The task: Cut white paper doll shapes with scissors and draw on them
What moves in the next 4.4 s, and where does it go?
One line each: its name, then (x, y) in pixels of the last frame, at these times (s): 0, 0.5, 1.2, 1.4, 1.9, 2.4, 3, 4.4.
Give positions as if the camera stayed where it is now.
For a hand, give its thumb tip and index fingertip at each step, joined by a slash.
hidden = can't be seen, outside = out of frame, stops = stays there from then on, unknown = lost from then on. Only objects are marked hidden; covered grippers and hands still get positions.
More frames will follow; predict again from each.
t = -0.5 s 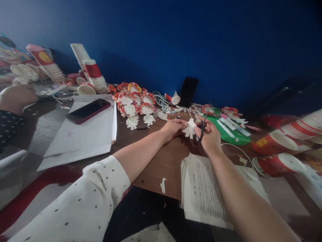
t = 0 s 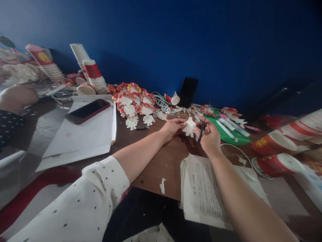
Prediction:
black-handled scissors: (203, 125) (203, 125) (204, 126) (203, 125) (203, 126) (197, 128) (194, 128) (192, 129)
white paper doll: (190, 127) (190, 127) (191, 123) (190, 123) (190, 123) (186, 122) (184, 120) (183, 118)
right hand: (193, 128)/(197, 118) (192, 127)/(195, 120) (193, 127)/(195, 121) (194, 126)/(195, 121) (193, 127)/(195, 122) (189, 128)/(190, 125) (187, 127)/(187, 128) (186, 130)/(186, 135)

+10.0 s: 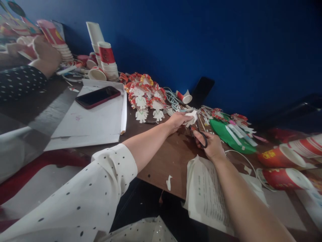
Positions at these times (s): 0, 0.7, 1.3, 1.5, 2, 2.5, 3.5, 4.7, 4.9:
black-handled scissors: (199, 132) (203, 130) (204, 131) (203, 131) (203, 131) (202, 131) (210, 131) (213, 130) (213, 130)
white paper doll: (192, 118) (193, 118) (194, 117) (195, 117) (195, 118) (196, 118) (202, 122) stops
left hand: (194, 117)/(193, 118) (195, 119)/(195, 116) (194, 119)/(191, 115) (196, 118)/(191, 116) (194, 119)/(193, 115) (194, 119)/(194, 115) (201, 127)/(199, 120) (196, 124)/(197, 124) (197, 125)/(198, 124)
right hand: (193, 131)/(195, 140) (199, 128)/(198, 135) (198, 128)/(196, 131) (197, 129)/(195, 130) (197, 129)/(195, 130) (196, 129)/(194, 130) (203, 129)/(202, 128) (205, 128)/(205, 124) (205, 128)/(205, 124)

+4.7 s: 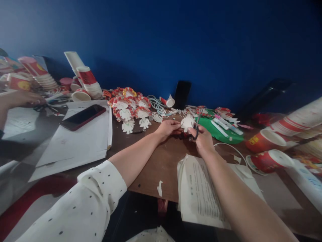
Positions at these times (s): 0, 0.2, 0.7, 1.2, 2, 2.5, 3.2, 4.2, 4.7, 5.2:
black-handled scissors: (197, 128) (196, 128) (196, 127) (194, 128) (194, 129) (194, 128) (196, 130) (193, 131) stops
white paper doll: (188, 122) (188, 123) (188, 123) (185, 124) (184, 124) (184, 124) (184, 123) (183, 120) (181, 118) (181, 117)
left hand: (181, 125)/(181, 125) (182, 126)/(182, 125) (183, 125)/(182, 124) (182, 124)/(180, 124) (182, 124)/(181, 124) (183, 124)/(181, 124) (180, 122)/(179, 122) (179, 121)/(178, 120) (177, 120)/(177, 117) (177, 119)/(176, 117)
right hand: (188, 127)/(190, 123) (188, 127)/(189, 123) (188, 127)/(189, 124) (185, 129)/(187, 125) (185, 128)/(187, 126) (185, 128)/(187, 127) (193, 122)/(192, 128) (190, 124)/(192, 127) (187, 126)/(192, 126) (185, 128)/(193, 125)

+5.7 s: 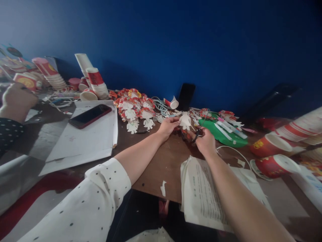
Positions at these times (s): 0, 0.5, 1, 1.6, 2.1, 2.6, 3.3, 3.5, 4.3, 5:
white paper doll: (185, 121) (185, 121) (185, 121) (185, 121) (184, 121) (184, 121) (185, 121) (184, 121) (193, 127) (192, 127)
left hand: (182, 122)/(182, 120) (180, 122)/(181, 120) (180, 122)/(181, 120) (181, 121)/(181, 120) (180, 122)/(181, 119) (181, 122)/(181, 119) (182, 123)/(182, 120) (182, 123)/(182, 119) (190, 130)/(189, 125) (189, 129)/(187, 129)

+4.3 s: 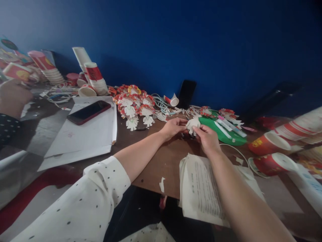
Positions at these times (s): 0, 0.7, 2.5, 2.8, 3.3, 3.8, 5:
white paper doll: (193, 124) (192, 125) hidden (175, 114) (186, 108) (186, 111) (185, 115)
black pen: hidden hidden hidden (190, 113) (197, 119) (191, 122) (193, 127)
right hand: (193, 126)/(193, 126) (192, 127)/(191, 129) (179, 130)/(181, 129) (189, 121)/(189, 117) (193, 120)/(194, 122) (188, 123)/(195, 110) (196, 125)/(192, 120)

